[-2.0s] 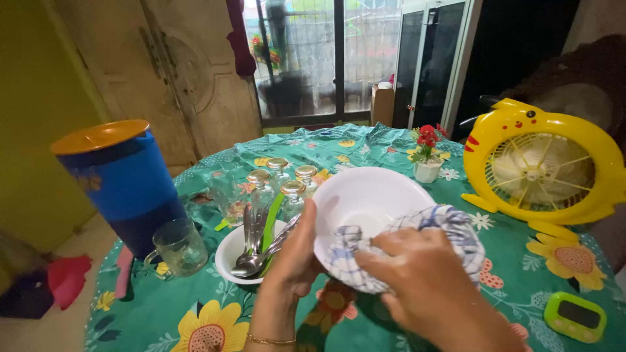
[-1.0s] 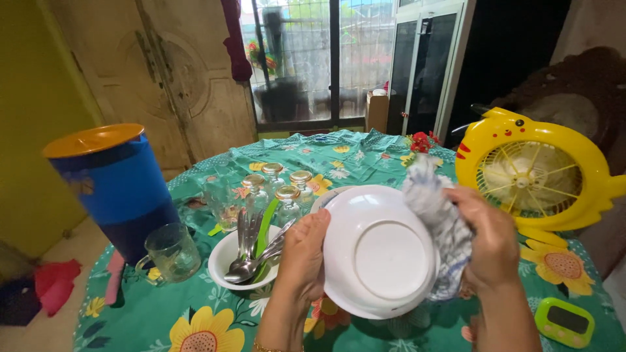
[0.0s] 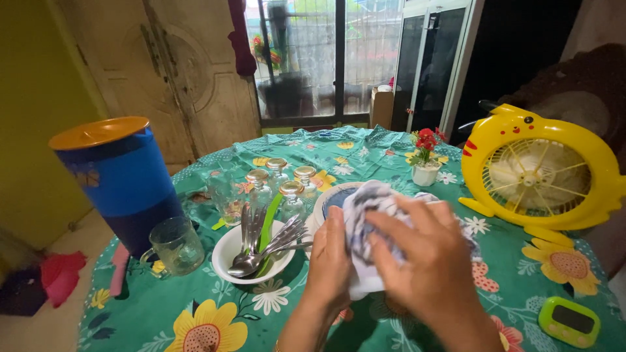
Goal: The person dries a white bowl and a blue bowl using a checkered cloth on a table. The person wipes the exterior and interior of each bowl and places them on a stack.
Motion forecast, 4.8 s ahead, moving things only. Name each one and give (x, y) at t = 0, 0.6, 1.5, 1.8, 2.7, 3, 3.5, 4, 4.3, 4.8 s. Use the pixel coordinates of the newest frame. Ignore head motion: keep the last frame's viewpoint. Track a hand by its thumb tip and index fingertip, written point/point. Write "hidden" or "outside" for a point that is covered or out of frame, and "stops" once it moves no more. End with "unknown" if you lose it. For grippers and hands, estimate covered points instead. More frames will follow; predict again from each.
white bowl: (377, 256) (353, 222) (356, 214) (369, 236) (341, 216) (333, 213) (341, 220) (367, 238) (369, 257) (358, 235)
blue and white checkered cloth: (377, 215) (380, 209) (419, 228) (420, 241) (427, 249) (458, 221) (457, 226) (425, 245) (385, 224) (399, 217)
left hand: (335, 212)/(368, 214) (298, 209)/(333, 203) (295, 204)/(317, 194) (326, 210)/(344, 220) (275, 199)/(298, 196) (270, 201)/(289, 192) (280, 203)/(300, 197) (330, 217)/(344, 218) (347, 223)/(363, 227) (317, 210)/(334, 202)
right hand: (376, 240)/(370, 216) (352, 246)/(345, 225) (436, 203)/(428, 184) (429, 208)/(421, 193) (424, 219)/(424, 200) (490, 193)/(493, 173) (488, 194)/(494, 180) (421, 212)/(416, 196) (371, 248)/(380, 216) (388, 227)/(407, 197)

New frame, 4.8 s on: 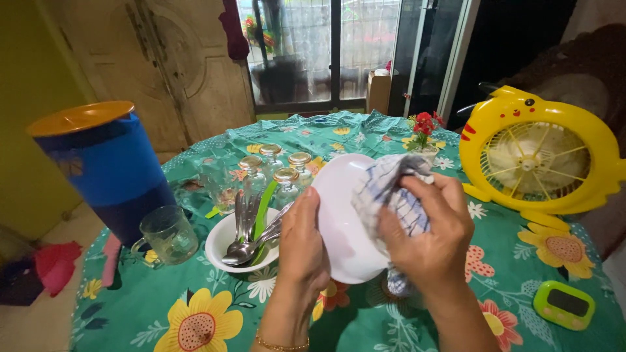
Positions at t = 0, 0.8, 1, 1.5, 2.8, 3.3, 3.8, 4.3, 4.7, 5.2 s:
white bowl: (352, 220) (386, 232) (379, 243) (365, 218) (381, 227) (389, 238) (381, 249) (382, 247) stops
blue and white checkered cloth: (394, 200) (433, 224) (401, 202) (428, 204) (451, 222) (440, 221) (400, 204) (408, 210) (411, 213) (417, 213)
left hand: (309, 195)/(328, 186) (356, 210)/(366, 231) (355, 209)/(362, 233) (316, 195)/(338, 186) (323, 195)/(348, 191) (348, 204)/(367, 225) (347, 204)/(374, 227) stops
right hand: (383, 211)/(403, 180) (417, 191)/(424, 183) (384, 217)/(397, 194) (432, 180)/(443, 171) (461, 181)/(463, 170) (435, 193)/(437, 186) (390, 224)/(403, 200) (410, 206)/(416, 193) (422, 199)/(419, 193) (435, 192)/(427, 187)

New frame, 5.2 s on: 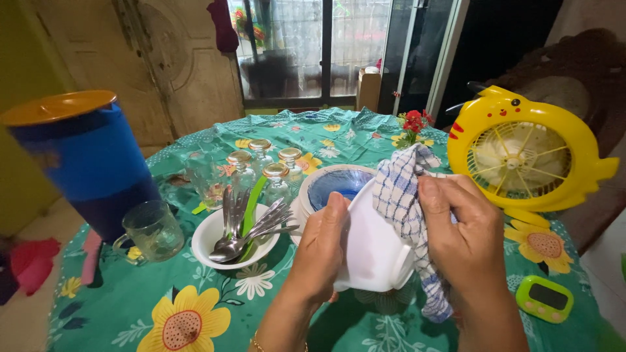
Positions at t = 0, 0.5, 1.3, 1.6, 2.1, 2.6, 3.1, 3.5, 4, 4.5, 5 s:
white bowl: (375, 241) (375, 240) (376, 239) (374, 241) (372, 240) (372, 235) (359, 229) (351, 228) (341, 225) (349, 233) (344, 227)
blue and white checkered cloth: (407, 210) (407, 209) (421, 206) (418, 208) (418, 205) (430, 210) (418, 204) (415, 202) (395, 201) (397, 207) (407, 212)
left hand: (333, 200)/(362, 225) (334, 199)/(366, 221) (342, 200)/(358, 231) (341, 201)/(362, 229) (340, 199)/(363, 227) (334, 200)/(346, 223) (323, 198)/(337, 207) (313, 198)/(328, 201) (305, 195)/(318, 192) (311, 197)/(333, 201) (298, 192)/(323, 195)
right hand: (424, 188)/(416, 184) (419, 191)/(415, 184) (390, 214)/(412, 186) (395, 206)/(412, 187) (393, 208)/(413, 187) (413, 207)/(427, 188) (403, 208)/(417, 188) (402, 210)/(417, 187) (379, 218)/(399, 189) (383, 210)/(393, 187) (404, 195)/(407, 183)

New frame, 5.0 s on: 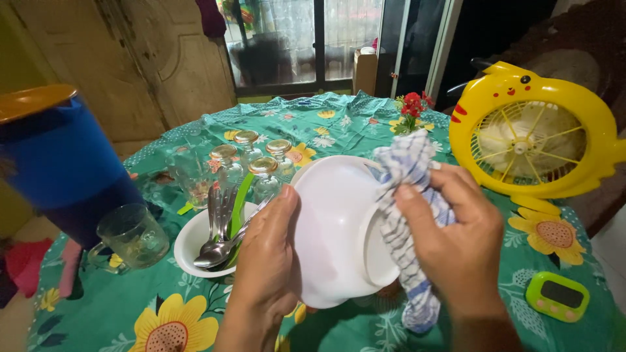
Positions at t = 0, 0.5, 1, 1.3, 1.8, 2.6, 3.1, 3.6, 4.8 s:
white bowl: (338, 231) (347, 237) (332, 235) (328, 224) (343, 225) (371, 243) (356, 229) (353, 229) (363, 238)
blue and white checkered cloth: (409, 213) (404, 217) (348, 213) (397, 211) (394, 190) (413, 211) (445, 214) (414, 217) (417, 228)
left hand: (285, 194)/(314, 195) (300, 200)/(323, 202) (282, 193)/(308, 191) (267, 190)/(290, 189) (292, 201)/(308, 194) (333, 208)/(359, 228) (296, 195)/(328, 191) (297, 198)/(328, 192) (311, 200)/(340, 211)
right hand: (404, 195)/(408, 180) (386, 201)/(387, 185) (342, 255)/(347, 217) (395, 198)/(398, 182) (372, 208)/(389, 170) (400, 204)/(393, 190) (461, 178)/(461, 164) (415, 184)/(412, 202) (406, 193)/(429, 159)

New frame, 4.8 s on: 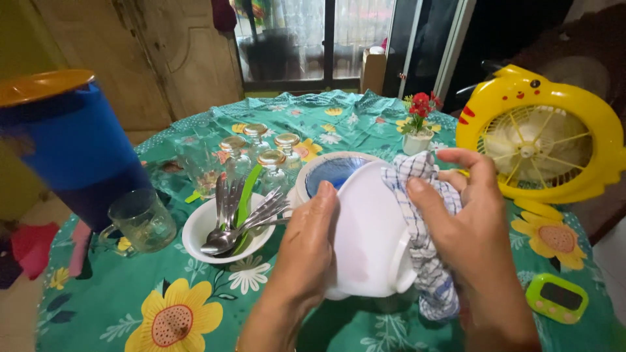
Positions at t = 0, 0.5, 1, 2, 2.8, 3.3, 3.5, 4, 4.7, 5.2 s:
white bowl: (372, 231) (360, 237) (354, 219) (368, 224) (363, 229) (363, 229) (364, 230) (373, 225) (362, 212) (377, 223)
blue and white checkered cloth: (426, 223) (382, 207) (413, 219) (428, 226) (383, 206) (377, 212) (376, 210) (410, 222) (469, 208) (444, 215)
left hand: (323, 192)/(350, 204) (321, 186)/(357, 198) (313, 188)/(330, 179) (312, 185)/(348, 183) (314, 184)/(357, 180) (321, 184)/(362, 185) (342, 191)/(361, 208) (338, 192)/(370, 205) (307, 179)/(332, 170) (322, 186)/(353, 183)
right hand: (417, 188)/(441, 156) (363, 229)/(365, 192) (413, 185)/(423, 162) (435, 177)/(423, 167) (394, 253)/(364, 197) (388, 245)/(391, 199) (384, 230)/(379, 208) (413, 194)/(408, 178) (487, 179)/(496, 167) (445, 184)/(444, 169)

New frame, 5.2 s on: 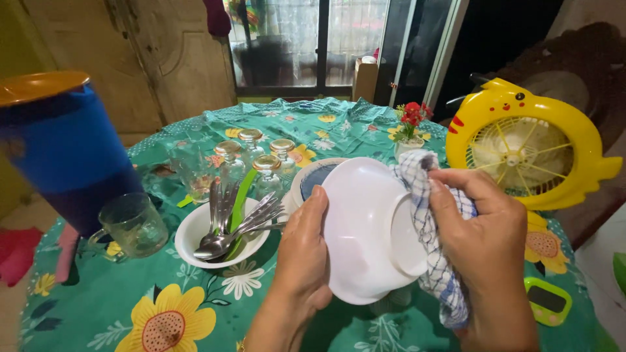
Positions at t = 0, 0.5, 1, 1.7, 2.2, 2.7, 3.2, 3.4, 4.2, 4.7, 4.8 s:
white bowl: (370, 231) (356, 224) (364, 224) (377, 237) (371, 233) (371, 240) (373, 231) (364, 242) (352, 208) (386, 232) (386, 236)
blue and white checkered cloth: (434, 223) (409, 198) (430, 229) (439, 220) (422, 216) (400, 218) (411, 216) (369, 201) (423, 232) (445, 246) (440, 243)
left hand: (317, 193)/(347, 191) (303, 190)/(329, 184) (308, 193)/(339, 190) (326, 195)/(357, 217) (324, 195)/(358, 211) (340, 204)/(367, 215) (333, 203)/(363, 205) (326, 200)/(360, 195) (283, 199)/(316, 183) (332, 201)/(361, 221) (341, 207)/(354, 234)
right hand: (435, 193)/(435, 178) (403, 211)/(409, 182) (433, 198)/(438, 182) (446, 197)/(447, 175) (442, 188)/(435, 172) (396, 224)/(394, 194) (415, 202)/(413, 170) (373, 228)/(359, 195) (430, 194)/(438, 166) (445, 202)/(439, 180) (437, 207)/(431, 184)

